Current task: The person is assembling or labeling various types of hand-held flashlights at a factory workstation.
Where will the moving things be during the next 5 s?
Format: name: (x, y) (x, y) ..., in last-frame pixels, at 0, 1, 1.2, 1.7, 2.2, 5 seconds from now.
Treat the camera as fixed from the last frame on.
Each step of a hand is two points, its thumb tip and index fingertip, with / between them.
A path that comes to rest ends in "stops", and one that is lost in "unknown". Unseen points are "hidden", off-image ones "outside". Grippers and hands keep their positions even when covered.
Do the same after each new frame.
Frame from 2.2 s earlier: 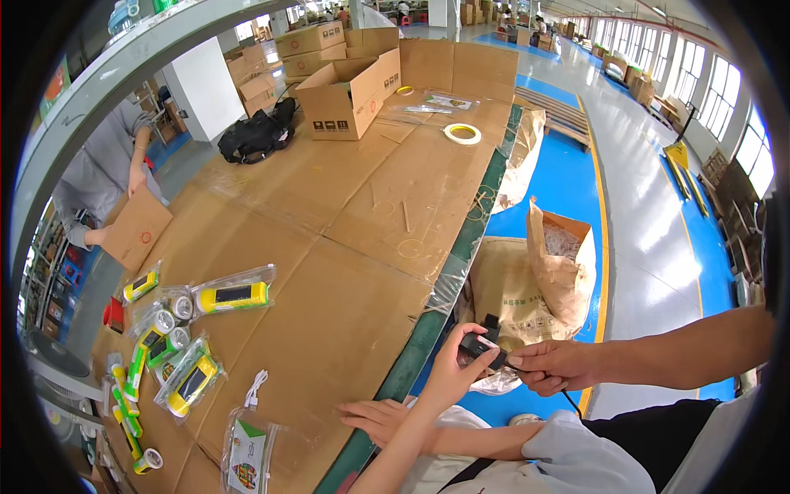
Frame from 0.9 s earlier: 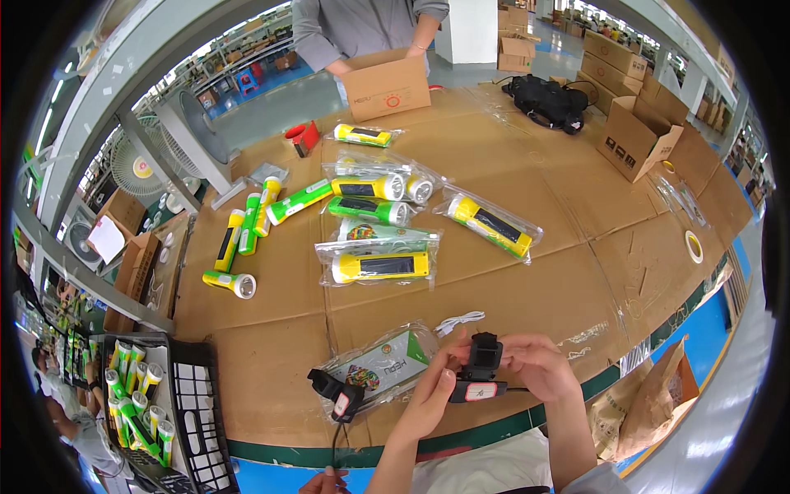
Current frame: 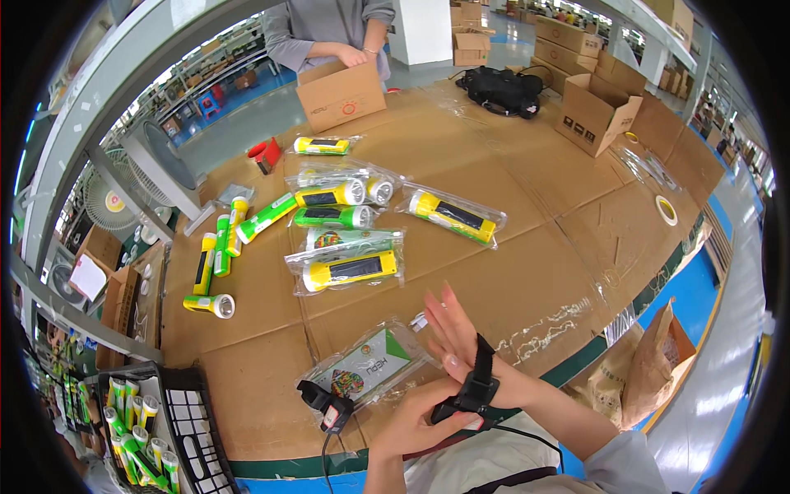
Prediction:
left hand: (475, 419)/(474, 394) (522, 445)/(523, 421) (529, 436)/(531, 412) (501, 450)/(511, 429) (508, 436)/(484, 377) unknown
right hand: (444, 359)/(446, 287) (409, 292)/(392, 298) (389, 334)/(384, 334) (425, 315)/(420, 307) (340, 397)/(330, 386) unknown

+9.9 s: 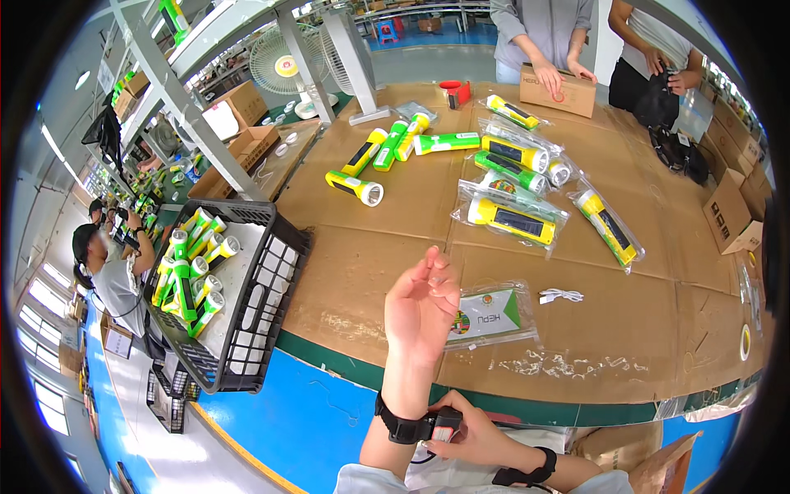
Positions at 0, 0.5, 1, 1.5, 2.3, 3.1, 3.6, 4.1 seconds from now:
left hand: (424, 260)/(428, 245) (448, 263)/(448, 251) (465, 266)/(465, 258) (473, 252)/(474, 242) (540, 313)/(552, 298) unknown
right hand: (427, 446)/(432, 414) (420, 442)/(427, 413) (433, 423)/(444, 396) (427, 436)/(438, 404) (423, 418)/(422, 369) unknown

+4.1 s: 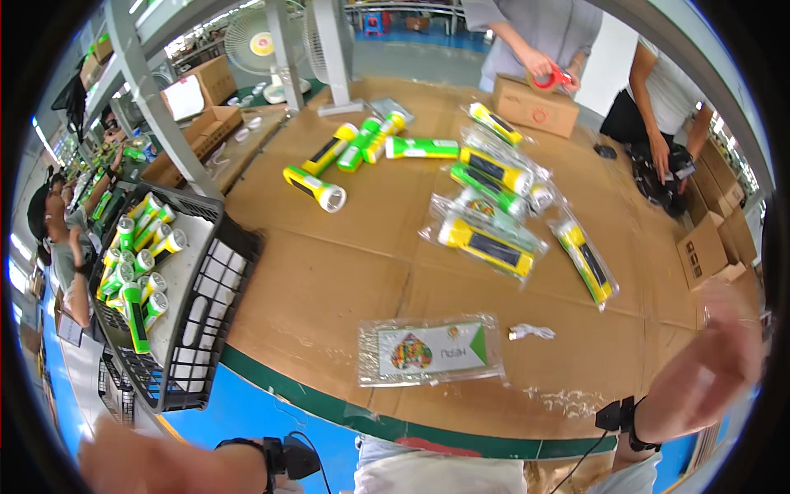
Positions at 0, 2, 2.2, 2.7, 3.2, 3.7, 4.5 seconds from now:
clear plastic bag with printed card: (430, 350) (478, 411) (469, 408) (423, 402) (326, 405) (342, 392) (436, 391)
yellow and green flashlight: (314, 188) (314, 188) (314, 188) (314, 188) (301, 194) (369, 285) (439, 396)

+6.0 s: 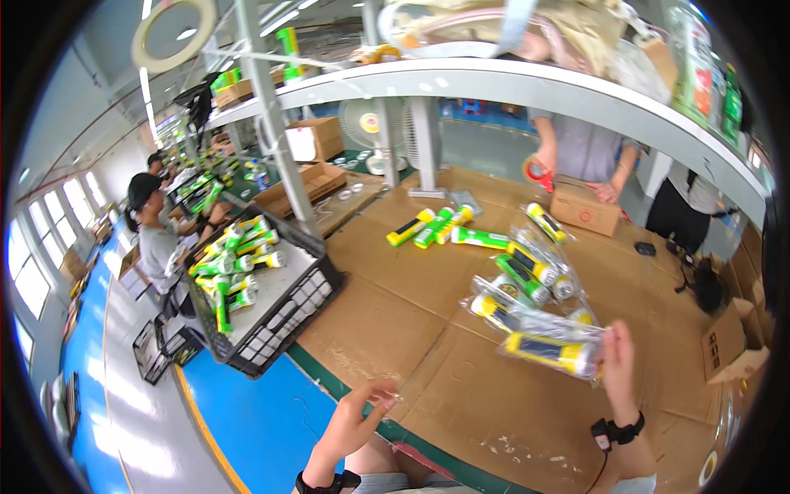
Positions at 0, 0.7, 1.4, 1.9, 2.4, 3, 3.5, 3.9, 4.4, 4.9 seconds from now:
clear plastic bag with printed card: (552, 346) (594, 297) stops
yellow and green flashlight: (551, 352) (593, 298) stops
roll of white tape: (174, 33) (174, 33) (259, 19) (168, 19) (198, 13) (212, 288) (238, 241) (269, 272) hidden hidden
green flashlight with white head: (222, 305) (222, 305) (222, 305) (222, 305) (244, 341) (218, 268) (273, 296) (292, 281) hidden hidden
left hand: (389, 400)/(392, 383) (212, 288)/(218, 284) (114, 341)/(118, 338) (192, 310)/(197, 312) (252, 330)/(243, 320) (219, 252)/(231, 268) (265, 306)/(268, 297) (278, 294)/(292, 271) (277, 303)/(288, 306) (311, 316)/(319, 316)
right hand: (610, 331)/(605, 340) (557, 299)/(564, 276) (391, 84)/(401, 76) (330, 143)/(330, 139) (313, 239)/(316, 245) (258, 267)/(263, 273) (257, 234)/(255, 240) (263, 258)/(259, 258) (261, 281)/(253, 284) (262, 296)/(256, 294)

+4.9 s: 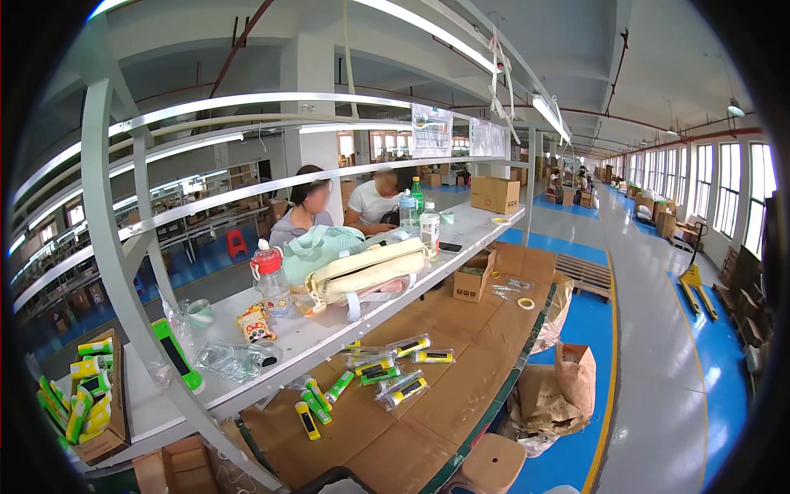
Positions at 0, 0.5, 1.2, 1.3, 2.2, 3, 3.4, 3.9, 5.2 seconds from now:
pink plastic string: (329, 191) (329, 191) (329, 191) (329, 191) (329, 191) (482, 452) (491, 450) (579, 397) (569, 436)
left hand: outside outside/(344, 492) outside outside (503, 493)/(500, 485) (509, 483)/(487, 481) (506, 484)/(483, 483) (586, 427)/(563, 419) outside
right hand: outside outside outside outside (574, 480)/(575, 480) (510, 465)/(506, 460) (515, 469)/(516, 468) (588, 400)/(588, 403) (586, 342)/(585, 352)

